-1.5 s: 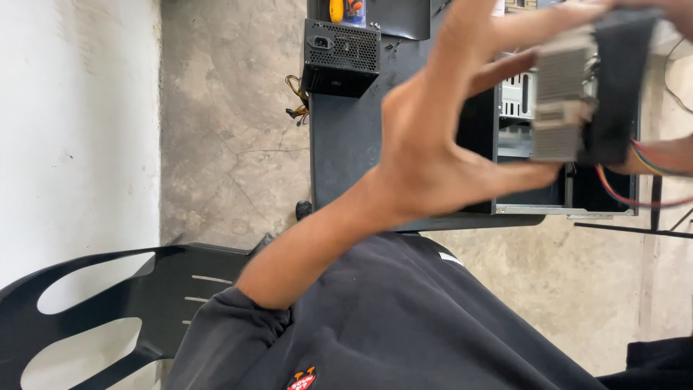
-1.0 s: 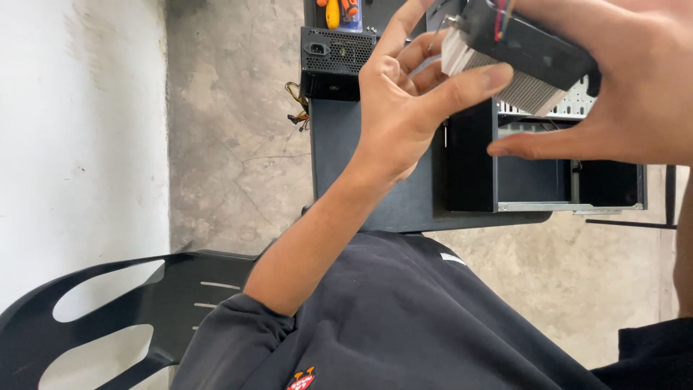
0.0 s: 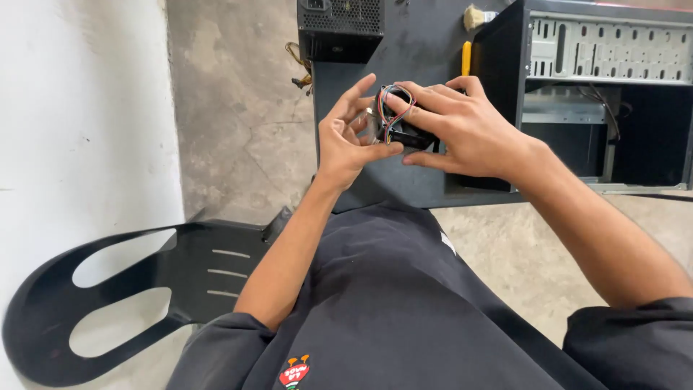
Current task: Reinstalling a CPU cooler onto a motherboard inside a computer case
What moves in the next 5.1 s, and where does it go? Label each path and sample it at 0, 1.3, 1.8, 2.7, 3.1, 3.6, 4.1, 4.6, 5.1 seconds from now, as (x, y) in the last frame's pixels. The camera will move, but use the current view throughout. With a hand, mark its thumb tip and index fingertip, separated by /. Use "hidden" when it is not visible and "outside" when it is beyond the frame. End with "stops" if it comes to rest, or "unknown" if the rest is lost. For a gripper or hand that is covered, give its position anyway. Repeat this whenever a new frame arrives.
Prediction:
CPU cooler with black fan and heatsink: (409, 119) (382, 137) (366, 146) (374, 145) stops
yellow-handled screwdriver: (467, 69) (467, 69) (467, 69) (467, 69) (462, 82) (405, 105) (375, 117) (372, 122) hidden
left hand: (403, 145)/(373, 78) (346, 136)/(344, 104) (361, 144)/(354, 129) (366, 165)/(371, 130) (368, 165)/(372, 132) (366, 166)/(364, 120) (371, 169)/(362, 119) (369, 165)/(358, 113) (372, 164)/(358, 118)
right hand: (404, 164)/(387, 97) (384, 160)/(389, 116) (379, 162)/(369, 131) (396, 136)/(387, 98) (459, 64)/(453, 67) (410, 105)/(409, 92) (378, 118)/(384, 107) (374, 116)/(388, 112) (376, 120)/(379, 124)

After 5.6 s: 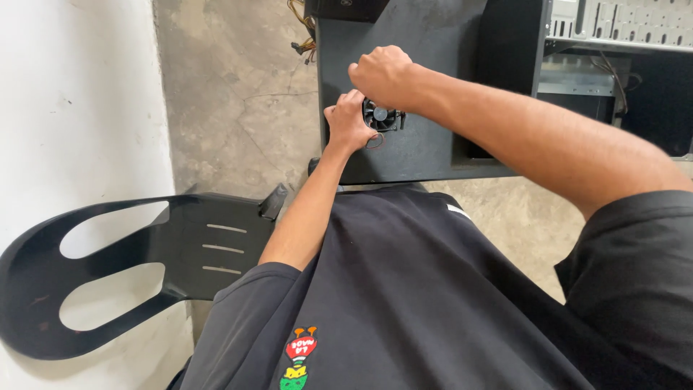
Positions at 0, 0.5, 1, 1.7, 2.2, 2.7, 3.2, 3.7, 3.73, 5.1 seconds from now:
right hand: (373, 95)/(368, 80) (383, 84)/(381, 94) (383, 93)/(376, 94) (376, 92)/(376, 95) (375, 88)/(376, 91) (422, 85)/(426, 92) (407, 101)/(413, 106) (414, 90)/(410, 94) (410, 90)/(408, 97) (410, 90)/(404, 93)

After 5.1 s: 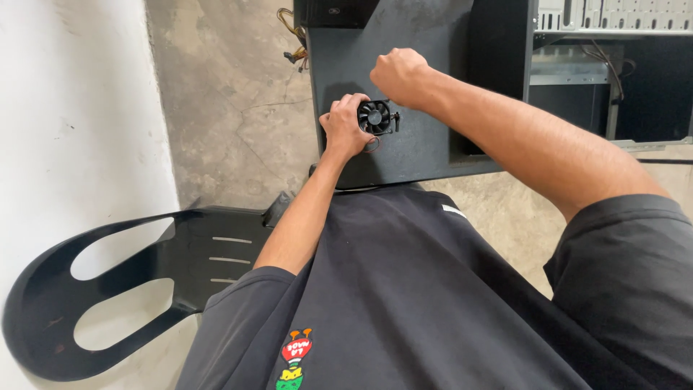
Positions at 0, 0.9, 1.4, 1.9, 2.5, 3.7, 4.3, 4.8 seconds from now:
CPU cooler with black fan and heatsink: (375, 117) (374, 119) (376, 118) (370, 119) (365, 120) (360, 124) (363, 123) (365, 121)
left hand: (370, 138)/(368, 104) (374, 139)/(376, 103) (372, 138)/(376, 102) (344, 149)/(361, 97) (368, 138)/(369, 115) (357, 144)/(357, 115) (352, 123)/(356, 126) (347, 123)/(351, 122)
right hand: (403, 90)/(397, 94) (395, 88)/(396, 95) (399, 102)/(398, 93) (395, 113)/(395, 119) (385, 120)/(392, 125) (378, 121)/(375, 114) (388, 116)/(384, 122) (390, 115)/(386, 122)

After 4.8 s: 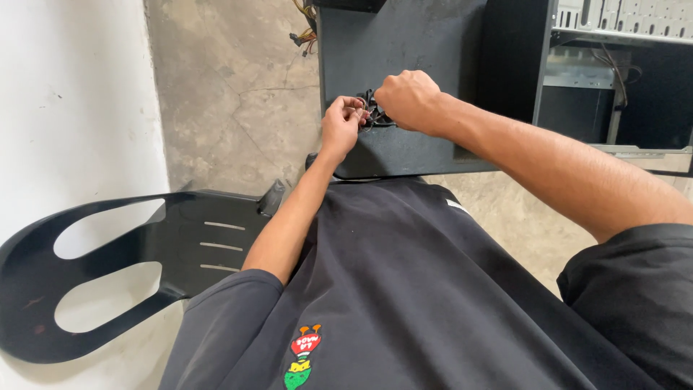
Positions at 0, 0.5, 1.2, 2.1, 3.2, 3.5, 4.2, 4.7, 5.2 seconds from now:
CPU cooler with black fan and heatsink: (377, 109) (377, 109) (371, 110) (364, 112) hidden hidden hidden (391, 106) (378, 117)
yellow-handled screwdriver: hidden hidden hidden hidden hidden hidden hidden (385, 102) (408, 105)
left hand: (358, 110)/(362, 109) (358, 121)/(365, 117) (360, 154)/(358, 87) (380, 126)/(370, 87) (376, 120)/(374, 89) (377, 122)/(374, 92) (381, 120)/(363, 80) (387, 128)/(377, 92) (380, 123)/(372, 93)
right hand: (404, 104)/(398, 111) (402, 105)/(399, 112) (397, 107)/(394, 115) (386, 119)/(385, 113) (381, 124)/(374, 112) (379, 124)/(371, 106) (385, 132)/(362, 108) (380, 129)/(349, 113) (386, 125)/(369, 101)

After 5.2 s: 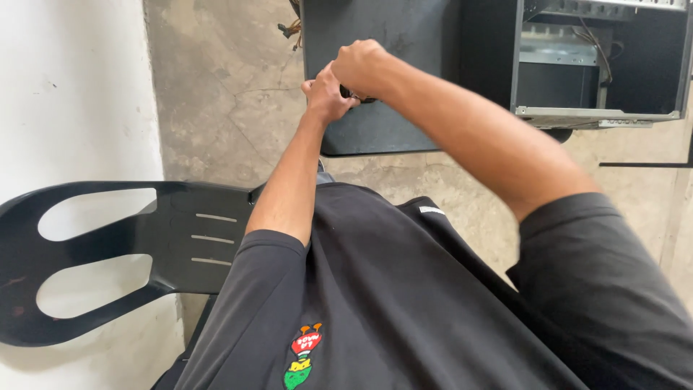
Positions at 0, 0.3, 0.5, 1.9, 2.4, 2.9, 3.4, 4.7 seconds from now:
CPU cooler with black fan and heatsink: (357, 91) (365, 79) (365, 81) (369, 81) (363, 76) (370, 78) stops
yellow-handled screwdriver: (384, 72) (399, 76) (399, 84) hidden hidden (390, 80) (390, 85) hidden
left hand: (359, 97)/(351, 67) (357, 104)/(355, 64) (357, 106)/(355, 65) (365, 102)/(364, 55) (380, 88)/(377, 96) (380, 89)/(380, 92) (381, 94)/(378, 93) (365, 101)/(369, 58)
right hand: (362, 91)/(345, 69) (401, 78)/(404, 70) (404, 83)/(410, 78) (394, 97)/(387, 75) (384, 93)/(383, 74) (400, 83)/(397, 67) (395, 74)/(399, 80) (393, 66)/(399, 69)

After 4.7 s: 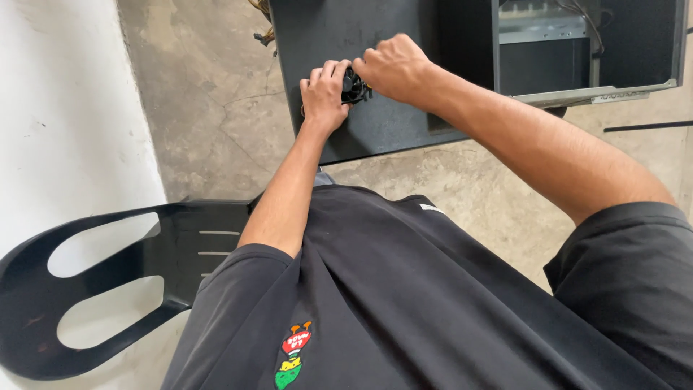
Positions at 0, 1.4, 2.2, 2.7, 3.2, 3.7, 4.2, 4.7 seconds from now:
CPU cooler with black fan and heatsink: (352, 86) (349, 92) (336, 88) (344, 85) (347, 84) (347, 80) (345, 87) (352, 87)
yellow-handled screwdriver: hidden hidden (386, 72) (397, 45) stops
left hand: (348, 108)/(346, 65) (349, 106)/(341, 64) (293, 126)/(290, 117) (322, 92)/(320, 83) (322, 95)/(324, 91) (325, 92)/(324, 89) (326, 94)/(323, 91) (329, 88)/(328, 86)
right hand: (370, 73)/(376, 74) (371, 82)/(369, 84) (387, 104)/(394, 78) (390, 96)/(399, 64) (369, 83)/(364, 77) (371, 74)/(364, 72) (359, 85)/(365, 80) (370, 83)/(373, 82)

